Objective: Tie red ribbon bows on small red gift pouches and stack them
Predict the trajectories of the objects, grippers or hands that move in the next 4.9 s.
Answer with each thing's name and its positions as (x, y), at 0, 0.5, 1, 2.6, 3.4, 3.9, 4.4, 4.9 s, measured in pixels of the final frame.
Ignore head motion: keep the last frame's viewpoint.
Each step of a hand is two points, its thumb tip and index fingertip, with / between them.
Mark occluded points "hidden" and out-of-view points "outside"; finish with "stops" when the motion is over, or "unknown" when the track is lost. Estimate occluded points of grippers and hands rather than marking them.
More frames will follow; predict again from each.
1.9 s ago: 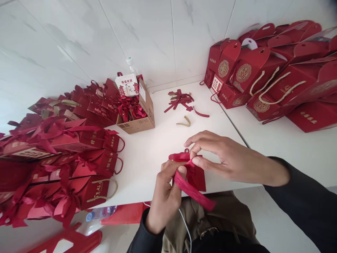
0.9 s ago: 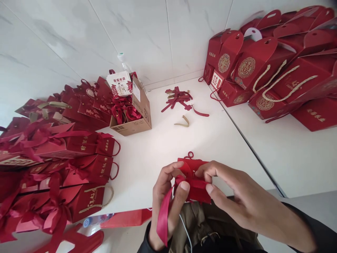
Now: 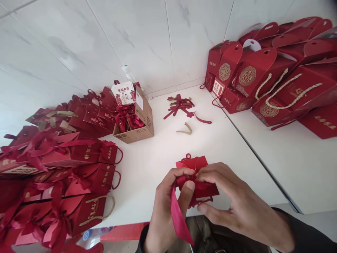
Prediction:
small red gift pouch: (197, 178) (196, 179) (196, 179) (192, 175) (199, 185) (199, 183) (199, 185) (201, 182)
red satin ribbon: (182, 190) (186, 179) (187, 183) (187, 203) (197, 184) (197, 187) (197, 187) (198, 192)
left hand: (193, 180)/(193, 175) (187, 177)/(192, 177) (187, 186)/(186, 164) (191, 181)/(202, 179) (181, 182)/(195, 172) (183, 191)/(193, 187) (184, 204)/(180, 190) (197, 202)/(197, 188)
right hand: (200, 200)/(197, 188) (201, 185)/(200, 186) (206, 176)/(200, 181) (186, 205)/(172, 181) (198, 173)/(191, 178) (213, 175)/(213, 184) (226, 187)/(221, 178) (211, 191)/(207, 191)

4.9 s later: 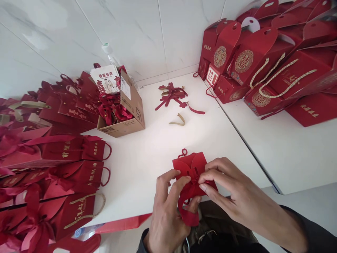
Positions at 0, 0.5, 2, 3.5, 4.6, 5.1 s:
small red gift pouch: (194, 174) (195, 177) (200, 184) (193, 181) (189, 179) (194, 177)
red satin ribbon: (192, 184) (190, 182) (185, 175) (185, 175) (188, 178) (189, 177)
left hand: (190, 194)/(190, 181) (170, 183)/(174, 188) (190, 177)/(195, 196) (182, 177)/(191, 169) (184, 183)/(185, 184) (180, 182)/(182, 188)
right hand: (204, 182)/(200, 184) (215, 174)/(212, 178) (206, 173)/(200, 175) (197, 169)/(187, 173) (200, 174)/(202, 179) (201, 164)/(204, 166)

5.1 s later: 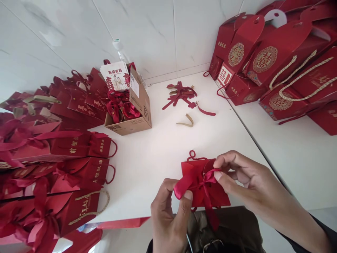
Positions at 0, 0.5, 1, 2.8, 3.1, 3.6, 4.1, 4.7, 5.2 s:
small red gift pouch: (204, 183) (204, 178) (208, 173) (202, 172) (202, 169) (200, 171) stops
red satin ribbon: (199, 183) (200, 181) (203, 180) (201, 172) (202, 173) (197, 172) stops
left hand: (189, 187)/(190, 194) (178, 184)/(184, 184) (169, 177)/(184, 174) (200, 168)/(204, 166) (205, 173)/(209, 173) (187, 171)/(201, 167) (185, 172)/(195, 175) (184, 172)/(196, 170) (187, 174)/(195, 172)
right hand: (214, 169)/(216, 172) (221, 165)/(216, 165) (228, 159)/(222, 160) (239, 167)/(237, 176) (214, 173)/(202, 169) (205, 164)/(189, 162) (200, 164)/(196, 171) (200, 164)/(198, 171) (205, 163)/(206, 169)

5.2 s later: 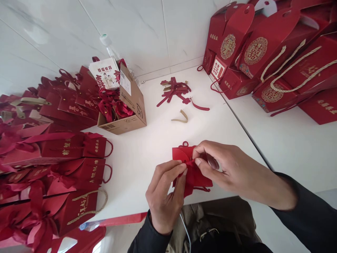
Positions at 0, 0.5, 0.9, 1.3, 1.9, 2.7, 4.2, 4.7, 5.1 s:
red satin ribbon: (190, 167) (188, 167) (188, 168) (191, 169) (193, 173) (194, 174) (185, 167) (189, 165) (187, 173)
left hand: (181, 170)/(187, 168) (175, 176)/(181, 173) (171, 181)/(175, 179) (184, 180)/(189, 170) (187, 181)/(193, 171) (184, 180)/(188, 169) (173, 175)/(179, 166) (182, 174)/(192, 165) (181, 176)/(187, 177)
right hand: (197, 159)/(198, 164) (202, 157)/(203, 159) (207, 156)/(206, 159) (202, 163)/(193, 156) (202, 164)/(196, 165) (203, 169)/(196, 162) (203, 147)/(201, 146) (195, 161)/(192, 156) (194, 162)/(198, 170)

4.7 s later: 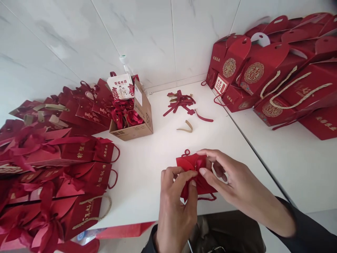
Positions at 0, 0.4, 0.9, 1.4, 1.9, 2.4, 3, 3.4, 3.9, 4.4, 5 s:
small red gift pouch: (196, 175) (197, 177) (198, 177) (200, 178) (196, 167) (196, 160) (201, 165) (204, 165) (208, 167) stops
red satin ribbon: (196, 173) (194, 181) (197, 176) (201, 178) (192, 166) (197, 159) (199, 164) (204, 165) (205, 166) (209, 167) (210, 165)
left hand: (189, 182)/(199, 173) (187, 183)/(194, 185) (182, 183)/(189, 178) (194, 185)/(202, 179) (187, 166)/(188, 172) (189, 161)/(193, 150) (187, 163)/(192, 161) (195, 173)/(200, 159) (201, 169)/(205, 162) (200, 170)/(205, 168) (199, 172)/(202, 169)
right hand: (202, 169)/(198, 164) (202, 170)/(205, 178) (209, 161)/(207, 158) (209, 171)/(206, 172) (209, 179)/(209, 172) (210, 164)/(207, 159) (216, 161)/(213, 164) (219, 157)/(211, 153) (215, 158)/(211, 159) (220, 155)/(221, 164) (230, 161)/(222, 159)

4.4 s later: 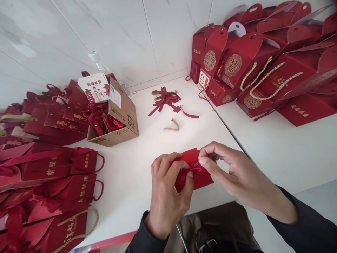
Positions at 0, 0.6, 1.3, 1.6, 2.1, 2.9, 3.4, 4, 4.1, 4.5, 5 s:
small red gift pouch: (193, 170) (192, 172) (187, 175) (188, 178) (189, 180) (187, 181) (189, 184) (190, 185) (191, 185) stops
red satin ribbon: (193, 169) (195, 167) (194, 173) (193, 175) (188, 178) (185, 176) (186, 178) (191, 184) (191, 184) (196, 178) (200, 181)
left hand: (185, 172)/(190, 170) (185, 175)/(187, 172) (181, 175)/(182, 170) (179, 178)/(181, 177) (172, 177)/(181, 178) (178, 182)/(174, 165) (176, 184)/(179, 173) (180, 185)/(182, 189) (176, 186)/(180, 189) (176, 193)/(176, 183) (190, 187)/(195, 181)
right hand: (201, 157)/(204, 165) (213, 161)/(207, 157) (202, 181)/(206, 184) (201, 173)/(205, 182) (203, 171)/(209, 181) (203, 167)/(207, 173) (200, 168)/(195, 155) (196, 182)/(199, 190) (196, 179)/(199, 186) (208, 175)/(203, 167) (205, 172)/(198, 168)

